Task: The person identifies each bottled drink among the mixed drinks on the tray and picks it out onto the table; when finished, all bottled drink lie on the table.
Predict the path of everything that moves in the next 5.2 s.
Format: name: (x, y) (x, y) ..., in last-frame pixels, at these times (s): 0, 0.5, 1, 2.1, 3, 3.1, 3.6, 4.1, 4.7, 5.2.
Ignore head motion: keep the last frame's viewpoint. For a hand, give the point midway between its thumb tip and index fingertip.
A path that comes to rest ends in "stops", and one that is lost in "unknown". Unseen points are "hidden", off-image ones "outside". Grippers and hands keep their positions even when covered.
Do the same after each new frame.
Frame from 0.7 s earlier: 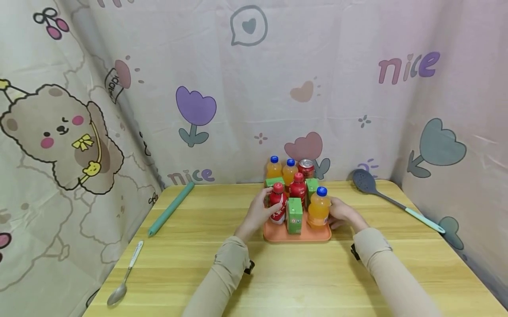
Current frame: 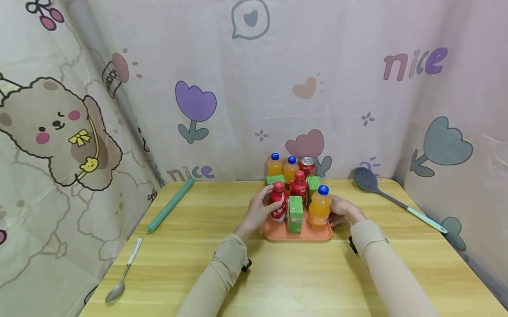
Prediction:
red bottle with red cap: (278, 203) (268, 192) (241, 178) (217, 176) (217, 172) stops
left hand: (275, 195) (263, 184) (234, 170) (206, 170) (242, 157) (260, 162) (312, 192) (321, 202) (323, 203) (322, 197)

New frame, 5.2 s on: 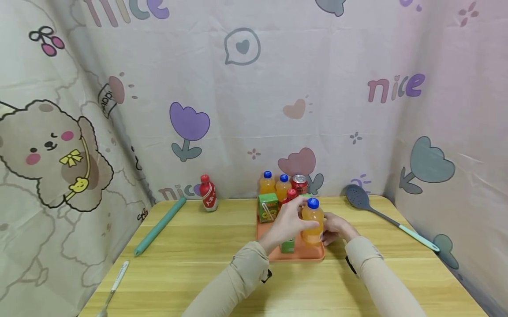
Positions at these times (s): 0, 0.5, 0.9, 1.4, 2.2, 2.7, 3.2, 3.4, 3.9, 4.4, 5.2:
orange drink bottle with blue cap: (312, 221) (296, 207) (269, 198) (237, 195) (227, 193) stops
left hand: (314, 213) (293, 195) (266, 187) (233, 184) (221, 183) (222, 184) (222, 184) (223, 184) (224, 174) (259, 177) (262, 181)

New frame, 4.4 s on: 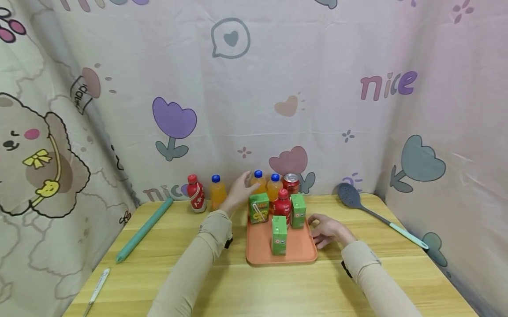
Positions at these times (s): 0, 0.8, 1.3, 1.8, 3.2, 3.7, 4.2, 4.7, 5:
orange drink bottle with blue cap: (258, 184) (258, 183) (251, 178) (240, 172) (193, 205) (182, 208) (173, 211) stops
left hand: (249, 177) (253, 181) (246, 173) (234, 163) (184, 195) (170, 200) (162, 203) stops

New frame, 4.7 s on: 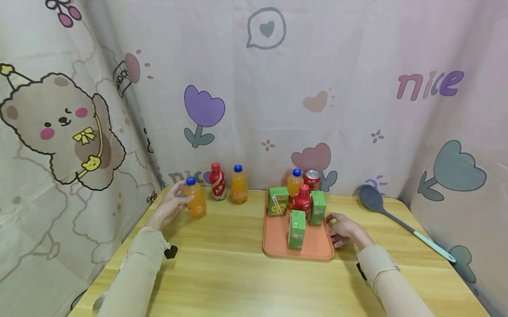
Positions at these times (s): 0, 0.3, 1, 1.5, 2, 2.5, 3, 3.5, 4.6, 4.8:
red bottle with red cap: (302, 201) (302, 201) (302, 201) (302, 201) (302, 201) (302, 200) (301, 199) (302, 200) (287, 181) (281, 179)
left hand: (186, 189) (186, 189) (204, 160) (266, 167) (293, 183) (300, 193) (301, 198) (301, 199) (283, 172) (277, 169)

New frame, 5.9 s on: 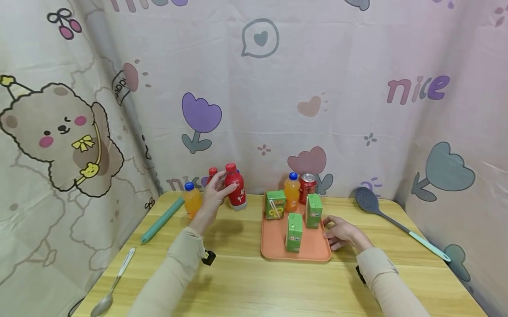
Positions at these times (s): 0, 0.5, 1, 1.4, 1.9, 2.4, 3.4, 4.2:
red bottle with red cap: (235, 187) (222, 195) (218, 200) (218, 201) (220, 202) (220, 202) (223, 197) (223, 197)
left hand: (226, 177) (214, 187) (210, 193) (211, 194) (212, 194) (211, 192) (267, 178) (283, 181)

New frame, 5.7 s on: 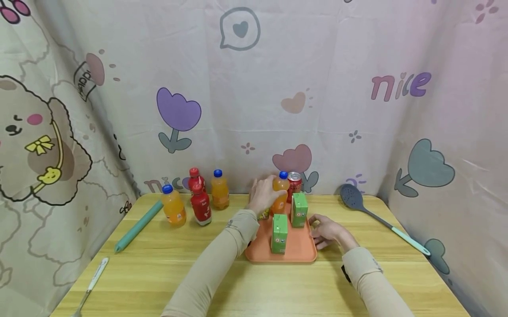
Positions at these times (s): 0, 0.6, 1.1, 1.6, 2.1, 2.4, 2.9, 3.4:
orange drink bottle with blue cap: (280, 192) (277, 173) (273, 174) (259, 179) (238, 189) (229, 195) (223, 207) (221, 215)
left hand: (277, 184) (274, 163) (268, 162) (252, 165) (229, 175) (219, 183) (216, 198) (215, 205)

